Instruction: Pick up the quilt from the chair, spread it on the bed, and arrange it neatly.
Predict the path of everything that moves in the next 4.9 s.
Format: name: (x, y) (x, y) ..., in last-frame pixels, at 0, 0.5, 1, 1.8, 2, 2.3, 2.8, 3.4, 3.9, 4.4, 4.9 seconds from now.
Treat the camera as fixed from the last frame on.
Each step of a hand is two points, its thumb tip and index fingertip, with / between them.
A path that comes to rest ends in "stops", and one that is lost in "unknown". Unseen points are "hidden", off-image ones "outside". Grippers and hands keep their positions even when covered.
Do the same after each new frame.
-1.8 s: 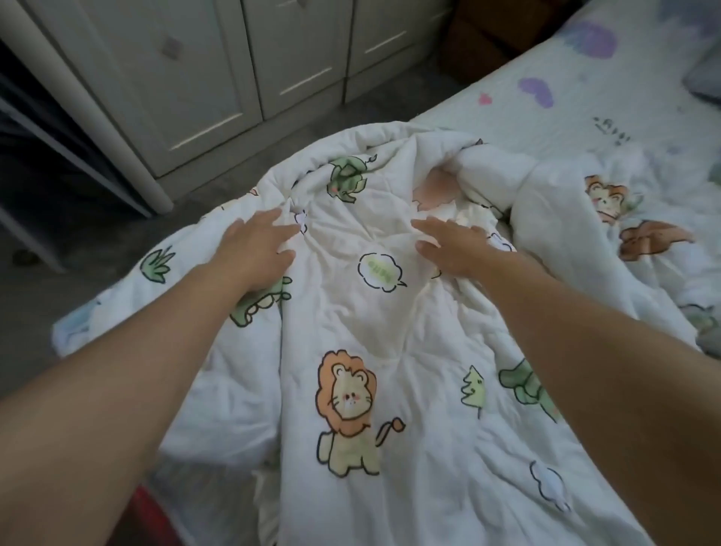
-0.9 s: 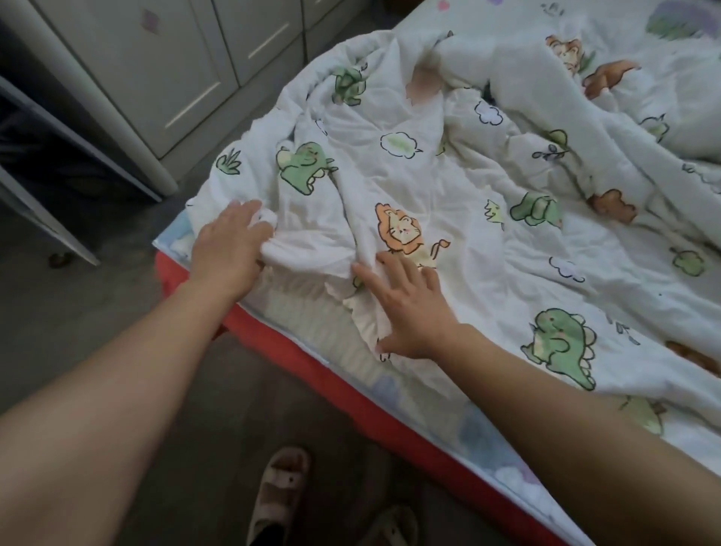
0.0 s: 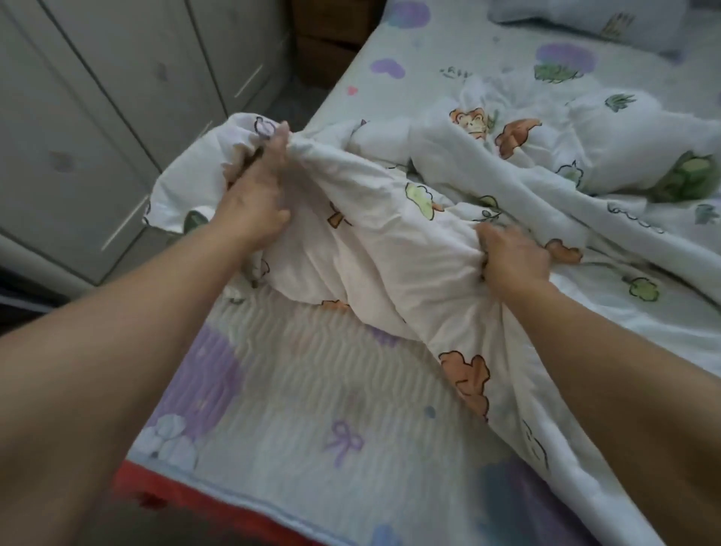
white cartoon animal print quilt: (496, 208) (501, 235) (493, 245) (318, 353) (324, 345) (422, 355) (534, 389) (652, 420) (644, 422) (702, 444) outside
left hand: (284, 204)/(284, 124) (334, 281)/(337, 268) (263, 249)/(281, 243) (52, 535)/(73, 532) (74, 530)/(112, 511) (220, 466)/(244, 460) outside (548, 496)/(546, 493) (598, 538)/(576, 526) outside outside
right hand: (495, 253)/(483, 236) (445, 278)/(456, 280) (436, 309)/(450, 326) (287, 516)/(291, 521) (274, 522)/(289, 520) (403, 466)/(397, 480) outside outside outside outside outside

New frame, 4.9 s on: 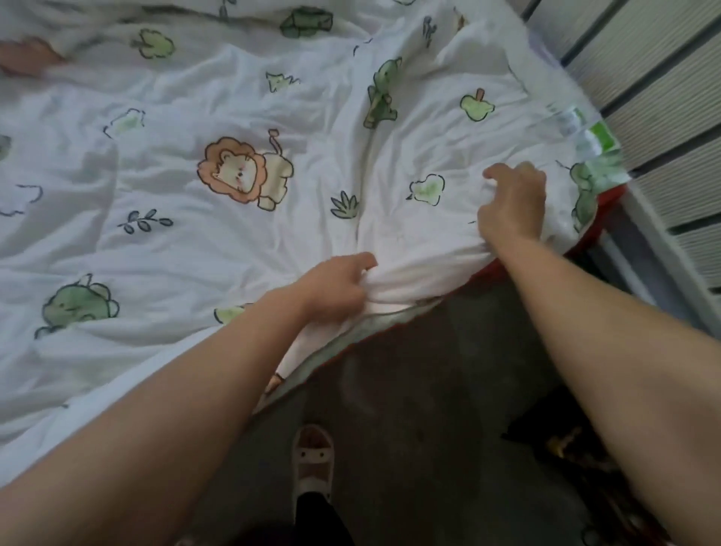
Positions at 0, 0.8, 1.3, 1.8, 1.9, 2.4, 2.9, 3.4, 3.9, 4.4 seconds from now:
white cartoon animal print quilt: (225, 158) (171, 170) stops
left hand: (358, 299)/(376, 281) (321, 248)/(336, 252) unknown
right hand: (506, 200)/(493, 169) (418, 182)/(403, 176) unknown

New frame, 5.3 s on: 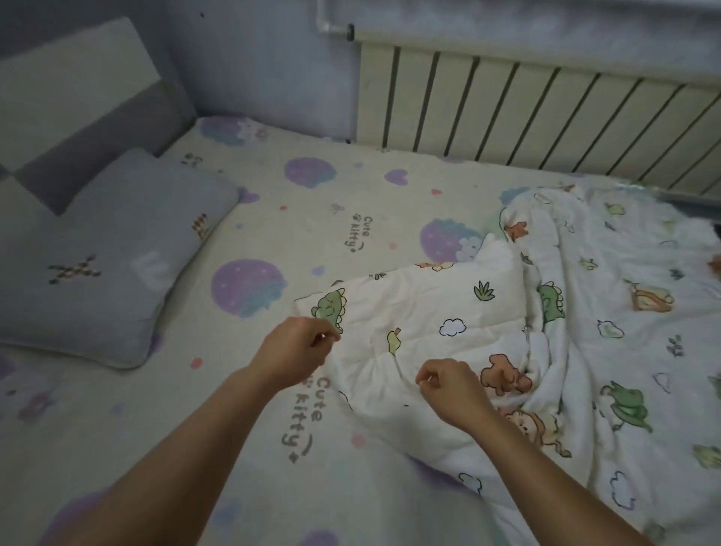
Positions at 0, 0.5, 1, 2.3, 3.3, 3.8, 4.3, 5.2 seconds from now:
white cartoon animal print quilt: (563, 349) (545, 333) (554, 357) (540, 375) (393, 350) (375, 369) (403, 365) (383, 324)
left hand: (327, 334)/(339, 338) (352, 286)/(355, 272) (352, 323)/(354, 286) (382, 330)/(379, 302) (177, 315)/(156, 326) (253, 354)/(243, 339) (299, 302)/(272, 260) (302, 234)/(296, 239)
right hand: (426, 382)/(415, 385) (444, 291)/(451, 254) (436, 334)/(440, 333) (505, 343)/(518, 351) (337, 274)/(333, 279) (334, 334)/(335, 336) (394, 323)/(408, 314) (383, 251)/(382, 251)

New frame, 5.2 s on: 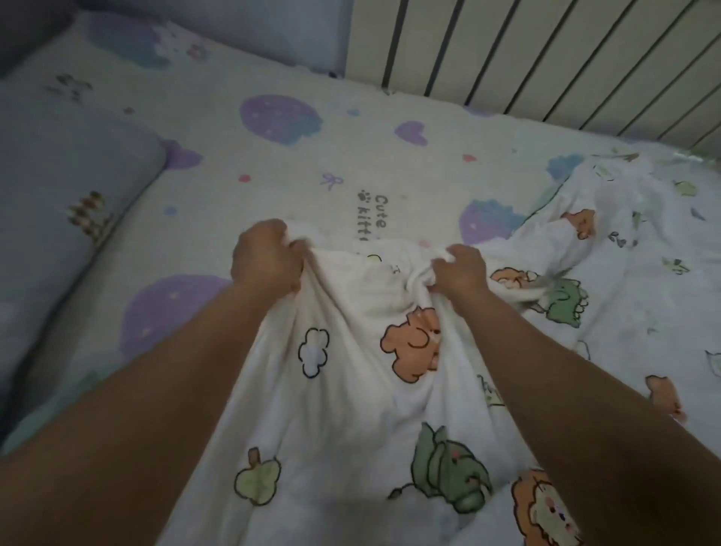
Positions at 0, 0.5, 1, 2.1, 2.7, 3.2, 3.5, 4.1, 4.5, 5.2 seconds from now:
white cartoon animal print quilt: (439, 388) (368, 276) (422, 323) (487, 322) (464, 294) (483, 327) (470, 464) outside (396, 364) (396, 364)
left hand: (296, 239)/(283, 250) (247, 160)/(226, 92) (296, 312)/(298, 273) (289, 375)/(349, 306) (317, 413)/(322, 344) (251, 349)/(263, 338) outside outside outside (154, 336)/(155, 307)
right hand: (437, 263)/(435, 263) (353, 169)/(356, 111) (376, 287)/(366, 269) (471, 375)/(462, 354) (414, 383)/(438, 343) (434, 409)/(444, 426) outside outside outside (390, 333)/(383, 332)

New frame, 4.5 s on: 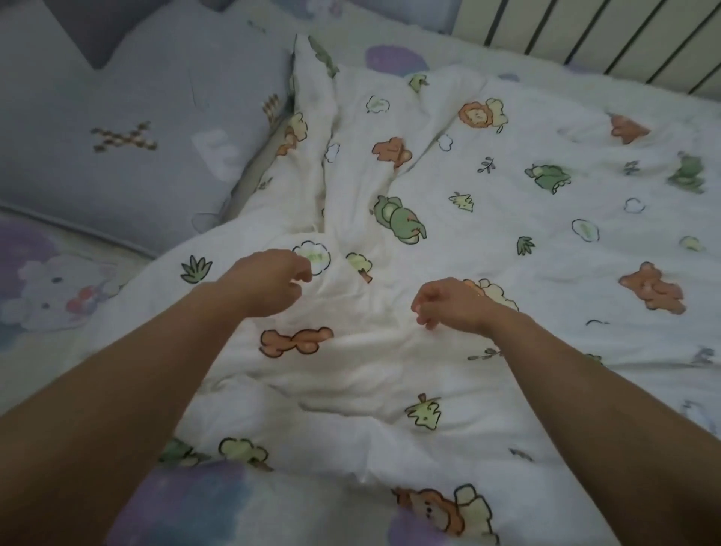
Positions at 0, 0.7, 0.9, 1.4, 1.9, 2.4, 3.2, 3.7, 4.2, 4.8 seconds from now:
white cartoon animal print quilt: (462, 293) (462, 293) (462, 293) (417, 259) (413, 237) (408, 264) (408, 266) (411, 271) (411, 270) (421, 258)
left hand: (296, 282)/(309, 274) (332, 162)/(329, 151) (332, 156)/(322, 140) (321, 165)/(325, 128) (330, 105)/(328, 70) (340, 115)/(341, 89) (336, 123)/(339, 92) (336, 118)/(342, 89) (337, 115)/(341, 94) (364, 85)/(368, 84)
right hand: (421, 311)/(417, 314) (478, 193)/(472, 194) (451, 172)/(446, 169) (406, 170)/(405, 160) (403, 127)/(419, 111) (397, 130)/(414, 118) (395, 130)/(413, 115) (397, 131)/(413, 117) (398, 123)/(413, 116) (438, 81)/(440, 80)

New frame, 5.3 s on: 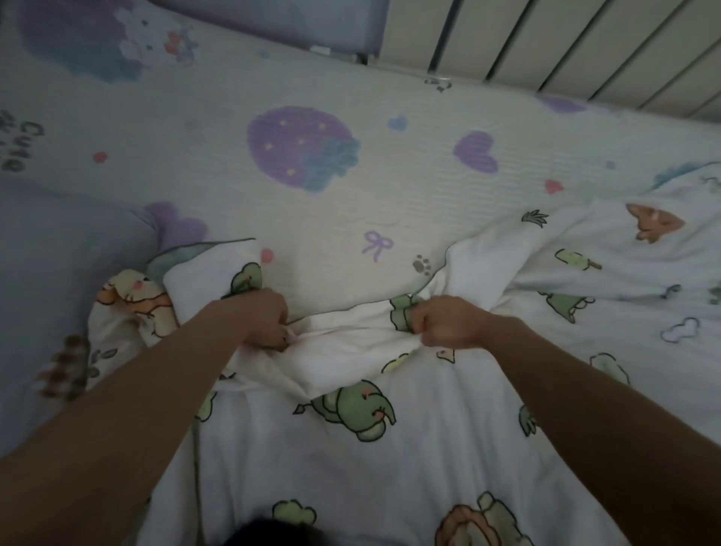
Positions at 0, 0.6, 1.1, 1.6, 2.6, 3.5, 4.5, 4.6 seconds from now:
white cartoon animal print quilt: (417, 417) (390, 409) (368, 281) (352, 233) (369, 204) (352, 181) (364, 152) (362, 157)
left hand: (286, 343)/(273, 339) (235, 230)/(224, 206) (224, 72)/(217, 61) (301, 133)/(290, 102) (303, 102)/(303, 76) (302, 99)/(302, 77) (275, 9)/outside (288, 46)/(273, 16)
right hand: (421, 342)/(426, 339) (464, 226)/(478, 222) (434, 124)/(442, 118) (397, 141)/(412, 127) (453, 115)/(464, 98) (422, 96)/(432, 70) (417, 101)/(427, 82) (418, 100)/(429, 78)

